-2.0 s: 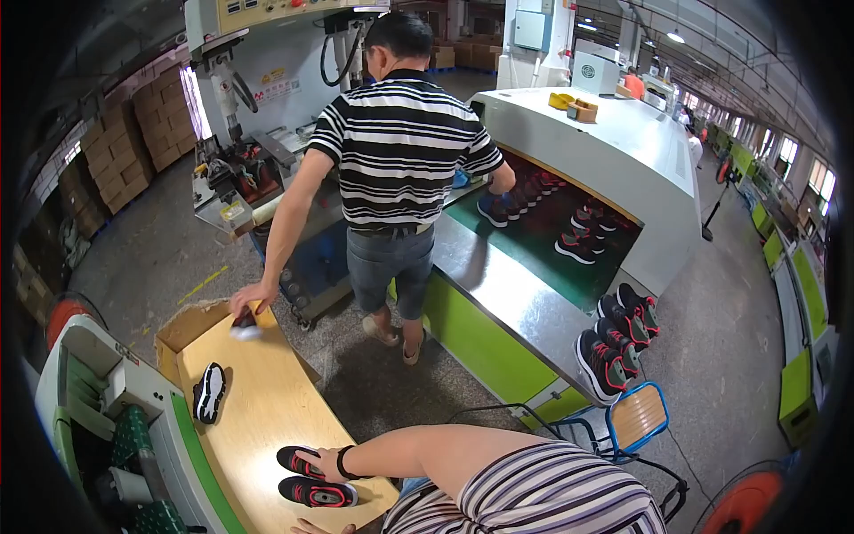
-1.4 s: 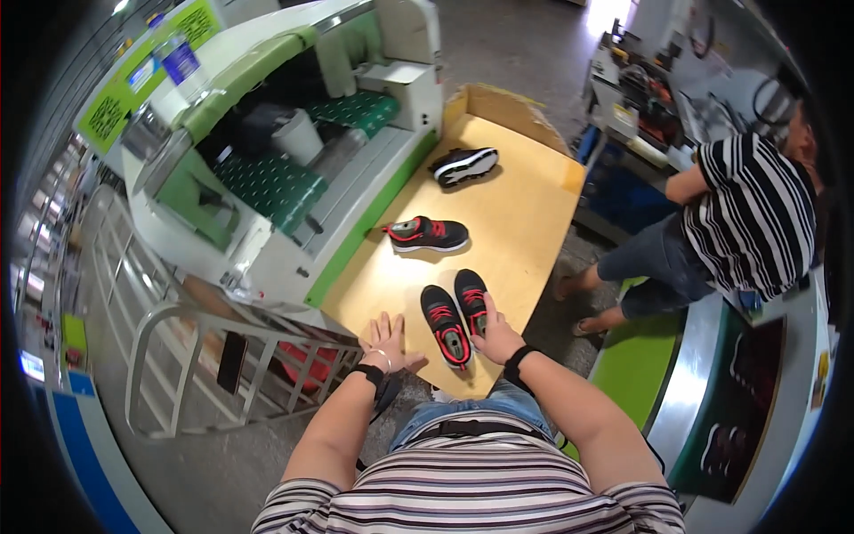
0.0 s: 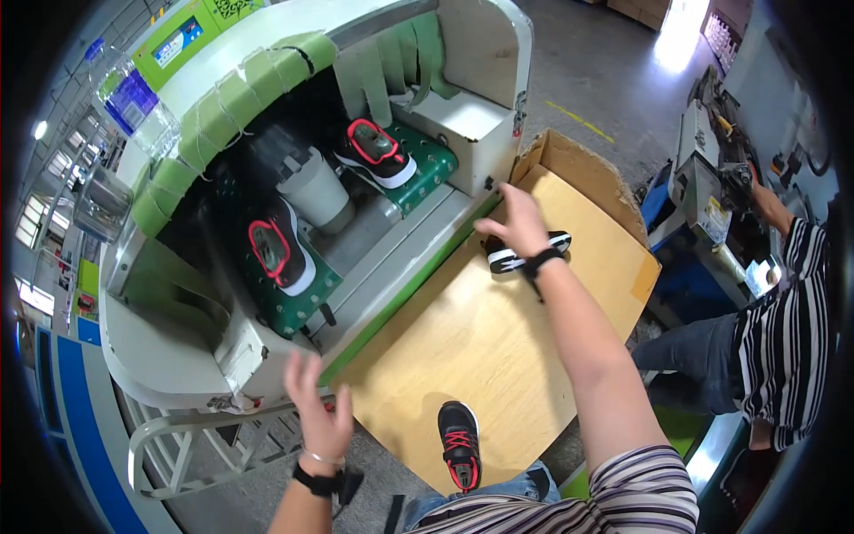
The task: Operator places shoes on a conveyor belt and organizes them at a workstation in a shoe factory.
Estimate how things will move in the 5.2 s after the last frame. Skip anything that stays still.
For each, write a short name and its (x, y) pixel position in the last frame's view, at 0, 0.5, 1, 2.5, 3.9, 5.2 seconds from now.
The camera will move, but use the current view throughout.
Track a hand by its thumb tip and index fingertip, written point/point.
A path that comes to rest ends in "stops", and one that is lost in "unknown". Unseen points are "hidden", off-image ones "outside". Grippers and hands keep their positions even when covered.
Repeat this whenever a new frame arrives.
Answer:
black and red sneaker: (527, 252) (509, 330) (462, 477) (389, 169) hidden hidden
black and red sneaker: hidden hidden (518, 327) (474, 337) hidden hidden
left hand: (342, 391)/(314, 357) (406, 456)/(400, 432) (441, 498)/(445, 445) (411, 442)/(380, 399) (423, 389)/(421, 394) (417, 362)/(406, 361)
right hand: (481, 222)/(501, 182) (528, 361)/(541, 333) (493, 486)/(483, 459) (469, 352)/(461, 335) outside outside

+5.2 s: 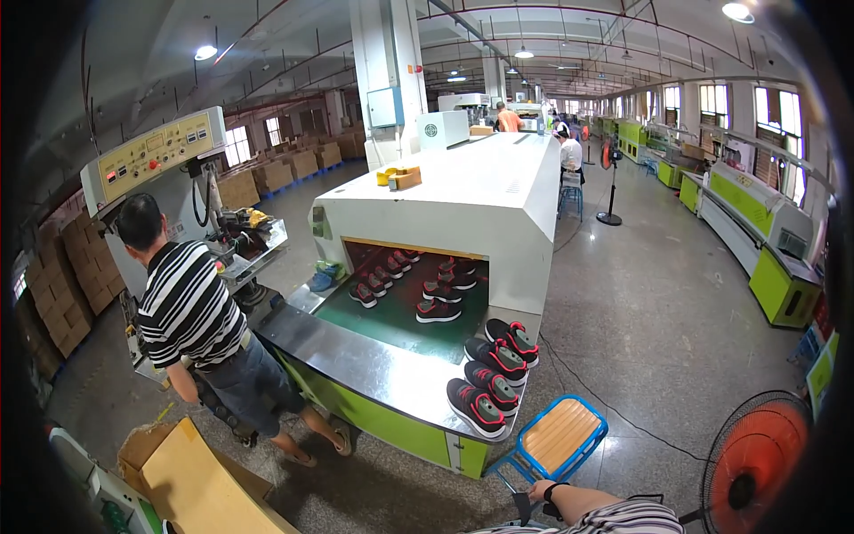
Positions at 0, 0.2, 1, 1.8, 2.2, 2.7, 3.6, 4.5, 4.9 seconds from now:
right hand: (525, 500)/(530, 497) (524, 498)/(527, 495) (517, 500)/(524, 498) (517, 499)/(522, 499) (521, 499)/(526, 499) (486, 491)/(489, 493) (194, 505)/(193, 495) outside outside

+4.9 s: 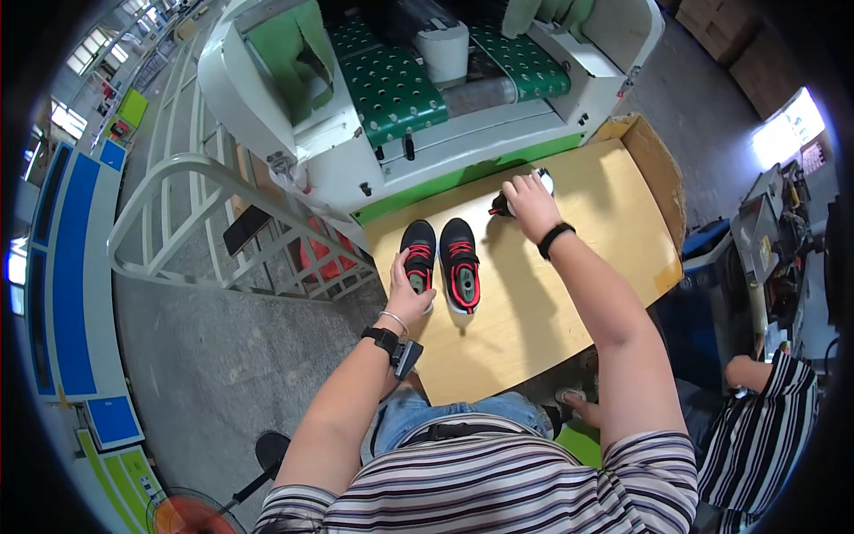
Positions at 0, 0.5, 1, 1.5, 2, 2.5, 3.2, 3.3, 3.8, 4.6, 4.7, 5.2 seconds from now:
black and red sneaker: (418, 256) (422, 263) (422, 263) (421, 261) (430, 261) (420, 280) (416, 285) (416, 285) (416, 285) (416, 285) (416, 285) (422, 292)
black and red sneaker: (523, 194) (508, 296) (547, 31) (503, 21) (503, 21) (503, 21) (503, 21) (503, 21) (503, 21) (503, 21) hidden hidden
black and red sneaker: (459, 266) (460, 255) (386, 41) stops
black and red sneaker: hidden (570, 243) (570, 243) (499, 219) (530, 296) (470, 286) (454, 287) (455, 285) (457, 289) (414, 90) (393, 58) (389, 57)
black and red sneaker: hidden hidden hidden hidden hidden hidden (644, 227) (644, 227) (554, 232) (556, 134) (544, 56) (508, 36)
left hand: (435, 293)/(407, 251) (473, 280)/(445, 239) (409, 70)/(360, 32) (426, 285)/(391, 251) (444, 299)/(413, 259) (438, 314)/(404, 286) (471, 320)/(449, 278) (471, 321)/(450, 279) (470, 324)/(454, 283) (423, 121)/(381, 70) (406, 81)/(368, 41) (429, 275)/(422, 243)
right hand: (516, 208)/(508, 192) (501, 336)/(533, 299) (542, 63)/(580, 30) (518, 258)/(525, 220) (521, 301)/(556, 264) (461, 324)/(488, 280) (489, 342)/(487, 331) (494, 315)/(494, 297) (559, 212)/(549, 226) (559, 162)/(586, 133) (545, 83)/(564, 51) (499, 265)/(512, 236)

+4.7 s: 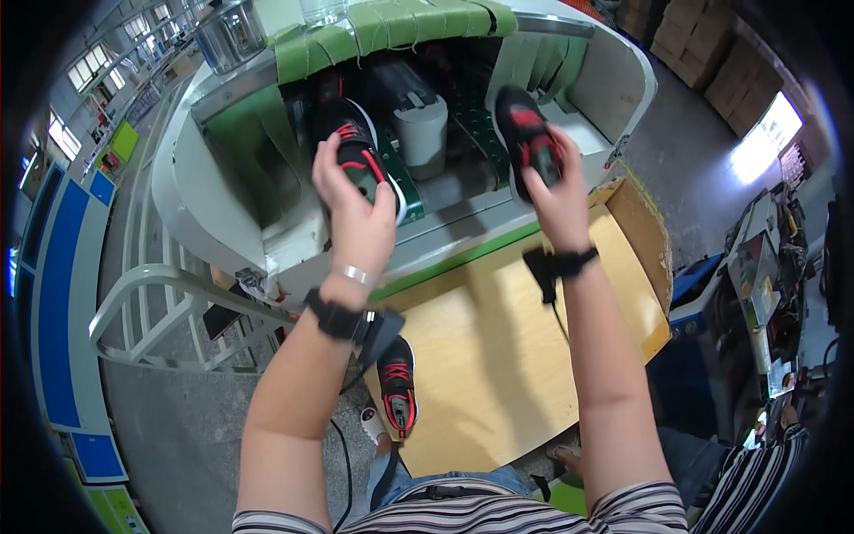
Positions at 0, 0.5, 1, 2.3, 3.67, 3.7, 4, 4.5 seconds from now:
black and red sneaker: (396, 384) (405, 390) (397, 382) (410, 382) (363, 170) (367, 158) (339, 161) (339, 161)
black and red sneaker: (360, 158) (335, 94) stops
black and red sneaker: (528, 140) (489, 113) (489, 113) (489, 113) (489, 113) (489, 113) (489, 113) hidden
black and red sneaker: hidden hidden hidden (477, 288) (524, 122) (518, 113) (468, 111) (468, 111)
left hand: (376, 182)/(332, 137) (411, 373)/(403, 341) (400, 376)/(396, 361) (431, 377)/(427, 358) (391, 213)/(350, 162) (391, 192)/(350, 146) (411, 231)/(366, 194) (413, 423)/(409, 375)
right hand: (529, 169)/(550, 128) (484, 352)/(498, 319) (470, 442)/(488, 411) (524, 493)/(528, 488) (530, 173)/(562, 137) (524, 150)/(550, 113) (525, 197)/(547, 166) (468, 470)/(503, 431)

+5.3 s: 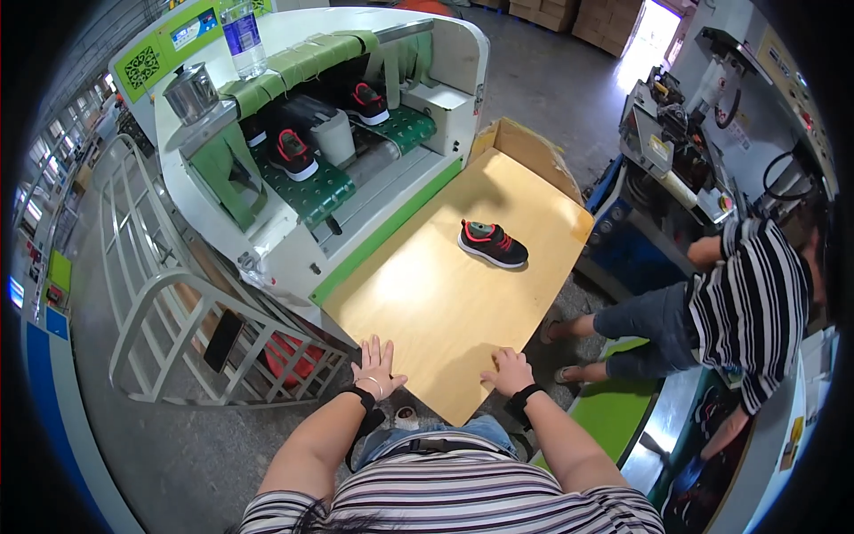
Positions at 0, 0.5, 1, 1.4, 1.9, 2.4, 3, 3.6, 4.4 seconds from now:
black and red sneaker: (491, 243) (478, 256) (389, 288) (405, 294) stops
right hand: (484, 379)/(497, 349) (482, 228)/(487, 238) (406, 297)/(402, 295) (386, 327)/(381, 326) (319, 409)/(322, 403) (275, 428)/(277, 419) (287, 406)/(292, 402) (274, 443)/(280, 440) (263, 470)/(274, 467)

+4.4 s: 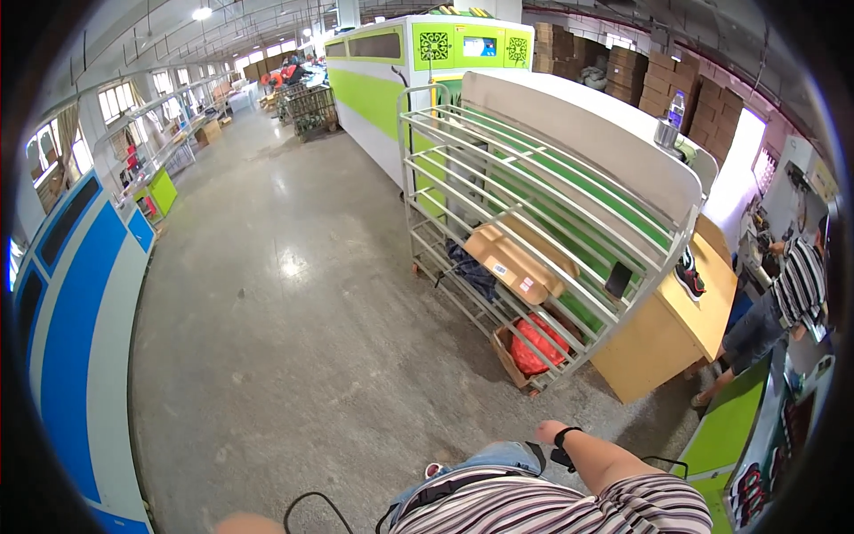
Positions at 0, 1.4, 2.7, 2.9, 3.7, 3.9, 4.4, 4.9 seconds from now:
black and red sneaker: (689, 279) (689, 279) (689, 279) (689, 279) (691, 285) (703, 300) (722, 209) (695, 181)
black and red sneaker: hidden (683, 257) (683, 257) (683, 257) (685, 260) (677, 263) (696, 210) (685, 195)
left hand: (488, 447)/(499, 405) (424, 445)/(420, 444) (664, 351)/(672, 344) (658, 336)/(669, 321) (686, 269)/(667, 255) (676, 278)/(661, 269) (687, 222)/(685, 227) (676, 224)/(674, 232)
right hand: (536, 435)/(541, 434) (570, 513)/(567, 516) (625, 492)/(619, 495) (666, 444)/(666, 444) (682, 305)/(686, 289) (699, 325)/(701, 314) (719, 233)/(722, 222) (690, 269)/(681, 251)

